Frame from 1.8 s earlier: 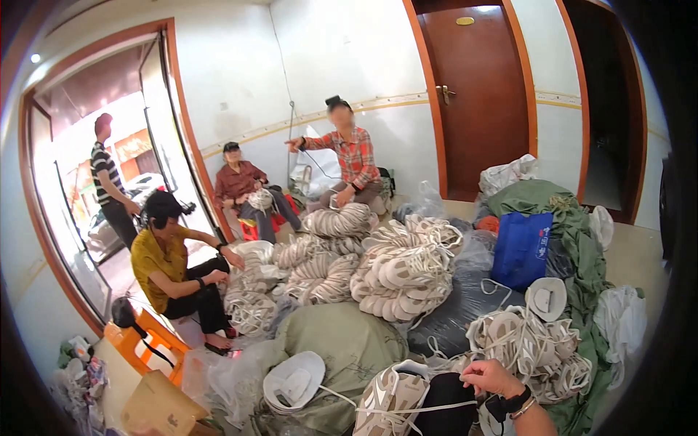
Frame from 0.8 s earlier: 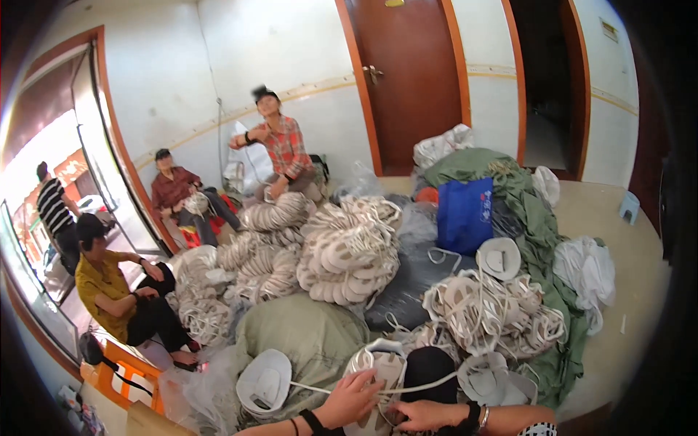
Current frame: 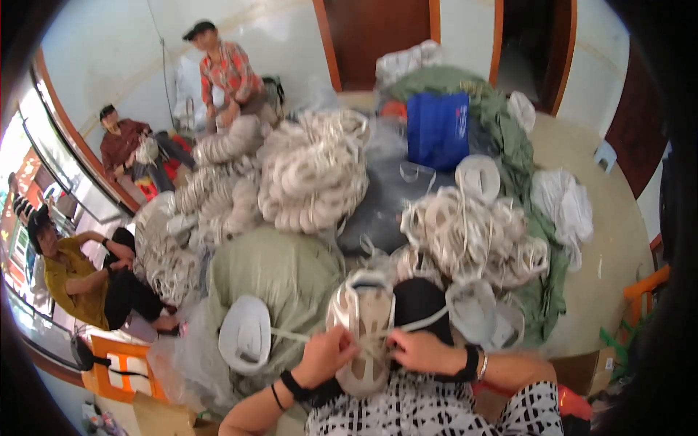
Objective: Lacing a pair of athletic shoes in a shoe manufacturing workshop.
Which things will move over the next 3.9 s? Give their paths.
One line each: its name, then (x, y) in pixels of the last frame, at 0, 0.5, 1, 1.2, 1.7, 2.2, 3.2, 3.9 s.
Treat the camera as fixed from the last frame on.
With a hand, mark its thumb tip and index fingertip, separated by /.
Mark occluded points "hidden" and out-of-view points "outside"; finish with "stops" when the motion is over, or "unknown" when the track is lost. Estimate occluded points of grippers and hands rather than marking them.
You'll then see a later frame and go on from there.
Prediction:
beige and white sneaker upper: (363, 330) (362, 333) (349, 346) (342, 343) (338, 331) (363, 332) stops
cream flat shoelace: (371, 341) (368, 343) (355, 341) stops
left hand: (357, 348)/(347, 342) (356, 345)/(349, 337) (181, 434)/outside unknown
right hand: (392, 357)/(393, 344) (390, 357)/(388, 351) (392, 303)/(384, 292) (378, 292)/(374, 288) (372, 282)/(364, 277) (408, 329)/(395, 298) (399, 326)/(389, 295) outside

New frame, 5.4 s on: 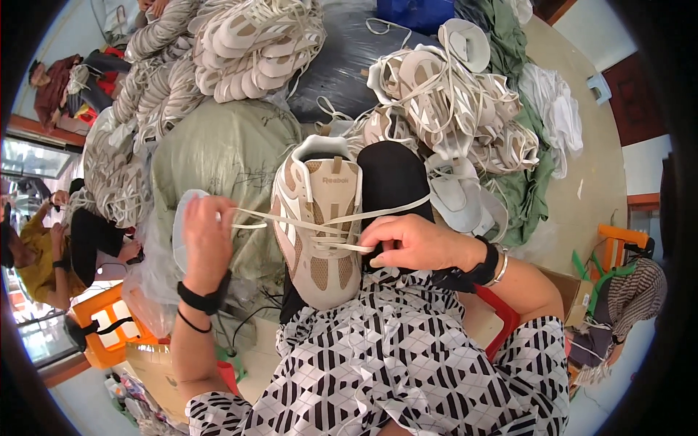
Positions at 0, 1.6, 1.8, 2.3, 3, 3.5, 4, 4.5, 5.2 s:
beige and white sneaker upper: (320, 223) (332, 204) (333, 208) (333, 211) (333, 211) (333, 211) (327, 213) (321, 217) (322, 223)
cream flat shoelace: (322, 230) (353, 223) (347, 228) (331, 227) (330, 222) (333, 222) (331, 231) (330, 225) (329, 236)
left hand: (230, 210)/(225, 209) (340, 238)/(326, 239) (326, 248)/(322, 259) (214, 217)/(229, 234) (119, 266)/(122, 264) (142, 256)/(143, 252) (274, 203)/(278, 191) (296, 226)/(297, 236) (297, 222)/(299, 235)
right hand: (373, 262)/(370, 257) (380, 226)/(385, 221) (383, 247)/(388, 243) (484, 156)/(474, 156) (565, 171)/(561, 172) (481, 146)/(482, 136) (380, 197)/(370, 191) (374, 203)/(371, 193) (369, 216)/(370, 215)

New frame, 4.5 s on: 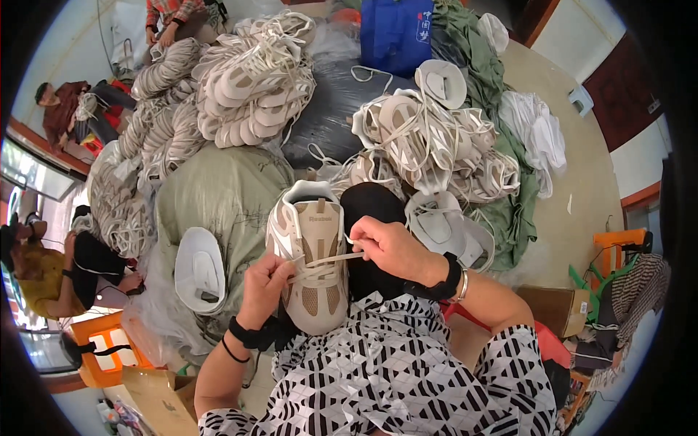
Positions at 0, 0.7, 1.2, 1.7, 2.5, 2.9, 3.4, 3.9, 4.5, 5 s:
beige and white sneaker upper: (312, 257) (314, 262) (313, 264) (317, 261) (318, 251) (325, 263) (309, 260) (300, 282) (316, 270) (320, 270)
cream flat shoelace: (320, 263) (319, 272) (318, 274) (318, 272) (303, 286) (294, 294) (294, 294) (296, 285) (319, 270) (330, 271)
left hand: (289, 264)/(290, 273) (290, 261)/(292, 272) (291, 269)/(293, 279) (294, 265)/(295, 273) (299, 259)/(303, 247) (300, 247)/(302, 242) (285, 248)/(287, 240) (280, 264)/(276, 262) (303, 261)/(305, 250) (338, 235)/(335, 235)
right hand: (357, 242)/(354, 233) (353, 253)/(355, 252) (354, 263)/(359, 263) (352, 269)/(356, 265) (283, 418)/(245, 419) outside outside (314, 274)/(309, 264) (349, 266)/(340, 254) (360, 267)/(358, 261)

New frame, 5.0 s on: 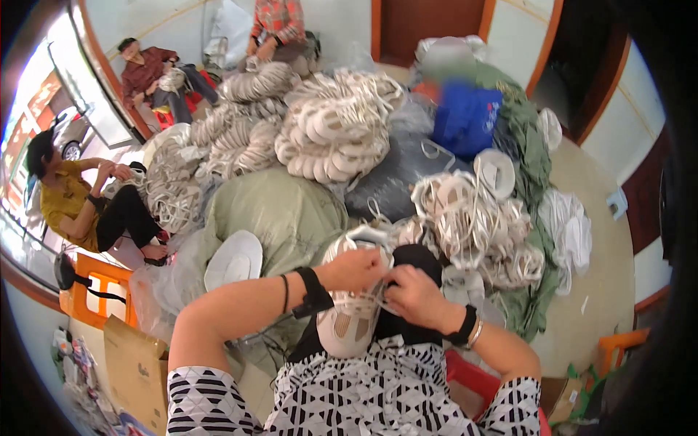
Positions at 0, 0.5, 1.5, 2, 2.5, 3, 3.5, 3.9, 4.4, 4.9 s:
beige and white sneaker upper: (353, 300) (348, 293) (354, 302) (358, 295) (354, 286) (352, 271) (356, 277) (356, 277) (359, 289) (352, 289)
left hand: (382, 272)/(378, 272) (374, 266)/(370, 270) (377, 298)/(372, 292) (377, 282)/(378, 281) (358, 298)/(365, 289) (364, 289)/(370, 282) (235, 237)/(240, 237) (309, 258)/(292, 230) (353, 302)/(355, 265) (224, 362)/(202, 371)
right hand: (392, 304)/(392, 298) (384, 298)/(381, 289) (391, 298)/(389, 290) (399, 299)/(390, 287) (387, 320)/(377, 311) (363, 309)/(360, 293) (449, 268)/(447, 281) (418, 257)/(420, 235) (415, 284)/(412, 257) (406, 320)/(390, 278)

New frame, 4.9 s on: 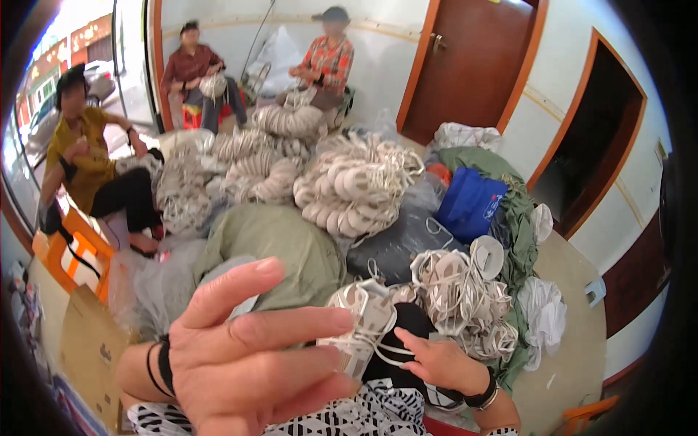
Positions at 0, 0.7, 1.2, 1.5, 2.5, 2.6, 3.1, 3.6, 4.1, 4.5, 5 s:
beige and white sneaker upper: (358, 327) (358, 327) (358, 327) (358, 327) (358, 327) (358, 327) (358, 327) (358, 327) (358, 327) (357, 339) (349, 343)
left hand: (327, 365)/(325, 368) (289, 329)/(265, 270) (268, 335)/(272, 301) (315, 399)/(319, 380) (301, 410)/(309, 396) (307, 407)/(307, 396) outside outside (403, 416)/(431, 397) (351, 322)/(372, 313) (353, 324)/(356, 322)
right hand: (405, 369)/(400, 331) (404, 371)/(398, 334) (410, 363)/(402, 332) (403, 365)/(395, 343) (396, 370)/(387, 353) (397, 369)/(388, 352) (390, 366)/(387, 351) (393, 367)/(385, 350) (398, 369)/(390, 352) (407, 347)/(402, 331) (388, 347)/(388, 333)

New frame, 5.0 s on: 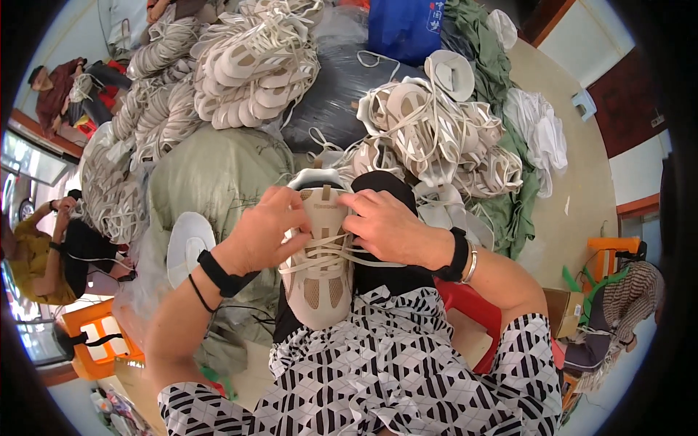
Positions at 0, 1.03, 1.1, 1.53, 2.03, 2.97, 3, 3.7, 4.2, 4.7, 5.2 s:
beige and white sneaker upper: (317, 251) (310, 251) (310, 251) (314, 250) (318, 248) (314, 246) (315, 244) (310, 247) (302, 256) (288, 259) (288, 259)
left hand: (301, 238)/(302, 236) (173, 217)/(169, 214) (177, 225)/(172, 219) (278, 255)/(283, 235) (296, 240)/(291, 233) (307, 227)/(299, 222) (309, 230)/(301, 226) (305, 228)/(298, 233) (265, 261)/(265, 253) (232, 422)/(201, 420) unknown
right hand: (360, 242)/(351, 227) (482, 199)/(480, 196) (470, 204)/(468, 198) (361, 257)/(365, 256) (350, 252)/(355, 250) (352, 257)/(347, 254) (353, 256)/(348, 253) (351, 257)/(351, 249) (355, 251)/(353, 246) (370, 224)/(361, 212) (372, 216)/(365, 203)

